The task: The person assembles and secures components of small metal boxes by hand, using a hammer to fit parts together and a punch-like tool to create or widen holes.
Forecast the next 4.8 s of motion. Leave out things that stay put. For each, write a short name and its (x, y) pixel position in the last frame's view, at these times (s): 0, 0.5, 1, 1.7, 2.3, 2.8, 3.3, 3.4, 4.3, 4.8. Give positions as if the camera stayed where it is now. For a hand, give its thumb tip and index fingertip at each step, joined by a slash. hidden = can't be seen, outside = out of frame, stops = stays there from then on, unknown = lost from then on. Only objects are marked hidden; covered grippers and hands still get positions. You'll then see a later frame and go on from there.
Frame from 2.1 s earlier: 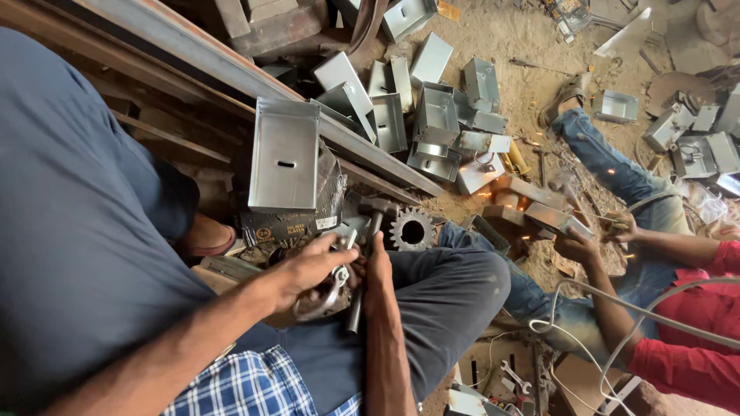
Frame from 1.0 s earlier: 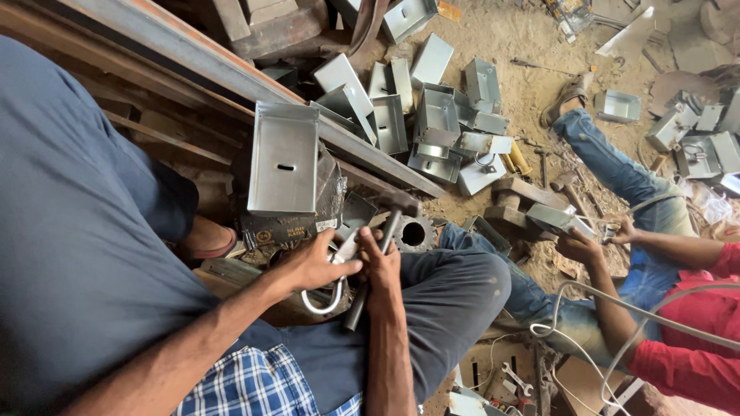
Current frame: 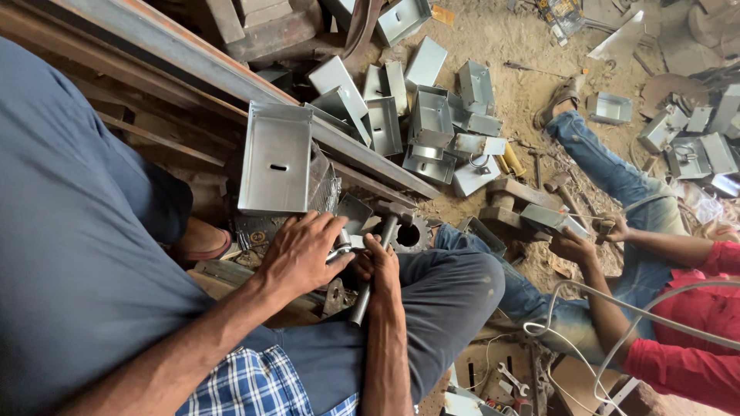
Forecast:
hammer: (382, 246) (387, 239) (394, 248) (406, 250) (387, 247) (382, 241) (381, 235) (381, 236) (373, 233) (376, 181)
slotted metal box: (276, 158) (276, 158) (276, 158) (276, 158) (276, 158) (276, 158) (284, 162) (285, 164) (285, 163) (287, 135)
metal ring latch: (350, 243) (357, 245) (372, 240) (383, 217) (261, 124) (270, 129) (270, 129) (273, 133) (278, 131) (271, 107)
left hand: (350, 256)/(339, 219) (370, 266)/(354, 222) (378, 264)/(369, 208) (393, 242)/(370, 191) (304, 149)/(289, 126) (286, 163)/(280, 135) (292, 161)/(276, 139) (291, 164)/(278, 143) (291, 166)/(287, 136) (265, 127)/(259, 100)
right hand: (369, 236)/(375, 244) (383, 238)/(381, 236) (396, 242)/(392, 241) (398, 251)/(399, 250) (395, 243)/(386, 240) (392, 237)/(379, 235) (390, 232)/(377, 233) (387, 231)/(375, 233) (388, 229)/(361, 231) (364, 195)/(353, 208)

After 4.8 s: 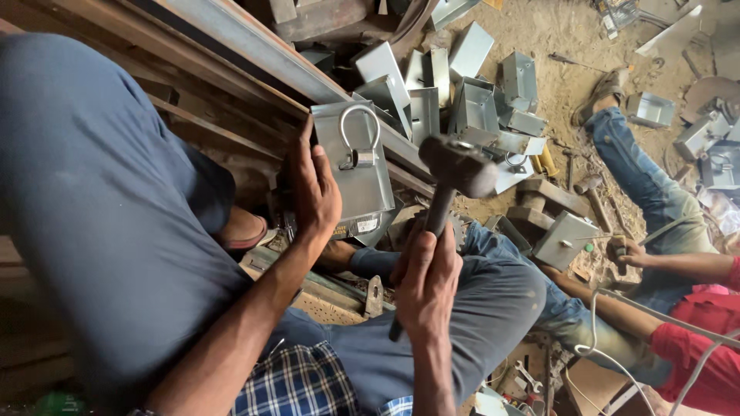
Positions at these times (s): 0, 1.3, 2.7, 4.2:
hammer: (437, 217) (365, 194) (360, 195) (425, 260)
right hand: (427, 233)/(408, 240) (353, 221)/(371, 207) (354, 215)/(364, 215) (437, 251)/(408, 262)

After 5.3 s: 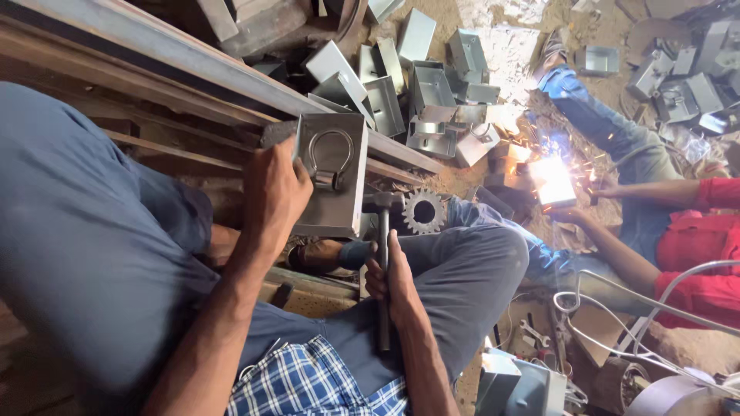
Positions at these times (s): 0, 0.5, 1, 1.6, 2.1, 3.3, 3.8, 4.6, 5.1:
hammer: (383, 254) (383, 253) (352, 258) (342, 244) (326, 207) stops
slotted metal box: (330, 173) (335, 177) (313, 137) (312, 146) (354, 164) (409, 197) (424, 142) (453, 39) (453, 39)
metal ring latch: (328, 165) (335, 169) (313, 132) (312, 142) (358, 164) hidden hidden hidden hidden
left hand: (303, 155)/(300, 135) (306, 159)/(303, 136) (284, 131)/(273, 101) (283, 142)/(271, 112) (333, 162)/(319, 132) (412, 272)/(396, 260) (368, 190)/(371, 195) (286, 261)/(269, 247) (281, 298)/(285, 292)
right hand: (394, 234)/(373, 253) (391, 233)/(370, 250) (358, 215)/(338, 237) (355, 211)/(333, 225) (402, 226)/(371, 189) (450, 200)/(432, 199) (582, 131)/(554, 114) (462, 196)/(454, 190) (453, 190)/(448, 185)

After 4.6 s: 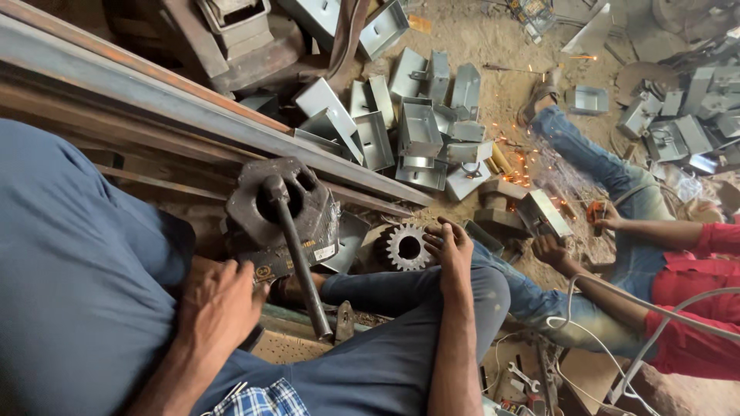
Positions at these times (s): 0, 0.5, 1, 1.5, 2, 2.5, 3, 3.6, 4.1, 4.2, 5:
left hand: (264, 287)/(248, 273) (260, 326)/(264, 320) (261, 320)/(266, 310) (285, 314)/(289, 313) (283, 334)/(285, 335) (286, 344)/(287, 320) (334, 158)/(321, 129) (327, 157)/(329, 148) (321, 152)/(326, 134) (321, 153)/(324, 132) (325, 159)/(328, 136)
right hand: (447, 224)/(439, 218) (438, 218)/(433, 213) (436, 219)/(432, 214) (434, 223)/(429, 219) (422, 211)/(417, 206) (438, 226)/(433, 221) (403, 214)/(400, 213) (391, 162)/(398, 155) (356, 111)/(365, 117) (359, 110)/(365, 119) (351, 110)/(357, 120)

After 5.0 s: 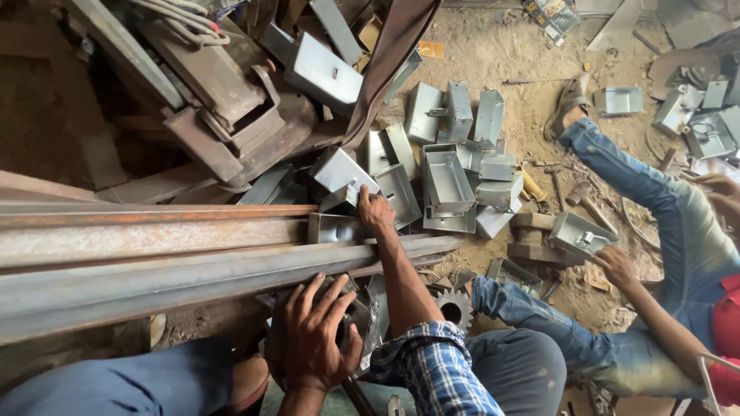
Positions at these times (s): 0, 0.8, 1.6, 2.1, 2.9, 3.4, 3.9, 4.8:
hammer: (356, 395) (356, 395) (356, 395) (356, 395) (356, 395) (356, 395) (356, 395) (374, 393)
slotted metal box: (335, 229) (335, 229) (335, 229) (386, 183) (429, 323) (436, 365) (349, 346) (292, 324)
metal box with protruding tab: (343, 196) (338, 198) (348, 206) (358, 228) stops
left hand: (354, 328)/(351, 294) (354, 326)/(349, 293) (354, 333)/(349, 302) (348, 331)/(344, 300) (343, 330)/(343, 307) outside/(362, 340) (325, 386)/(327, 373) (263, 352)/(271, 339)
right hand: (360, 191)/(367, 195) (368, 215)/(361, 194) (364, 230)/(370, 198) (395, 210)/(413, 185) (453, 344)/(441, 335) (468, 396)/(441, 369) (412, 406)/(387, 356) outside/(372, 387)

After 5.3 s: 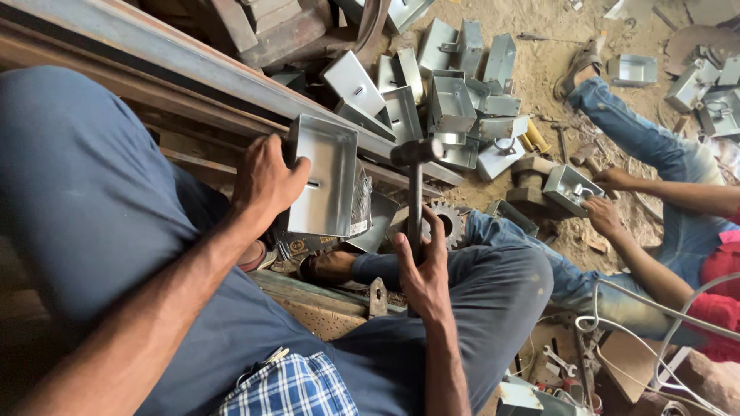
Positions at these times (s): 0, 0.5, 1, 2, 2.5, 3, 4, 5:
hammer: (415, 208) (453, 207) (437, 204) (452, 212) (411, 247) (404, 243) stops
left hand: (302, 157)/(277, 139) (334, 180)/(316, 175) (290, 327)/(296, 306) (301, 302)/(293, 289) (345, 269)/(334, 268) (335, 287)/(333, 282) (329, 294)/(334, 285) (328, 293)/(329, 287)
right hand: (398, 236)/(419, 207) (445, 222)/(433, 214) (423, 217)/(412, 226) (442, 214)/(428, 219) (411, 228)/(406, 237) (402, 224)/(403, 233) stops

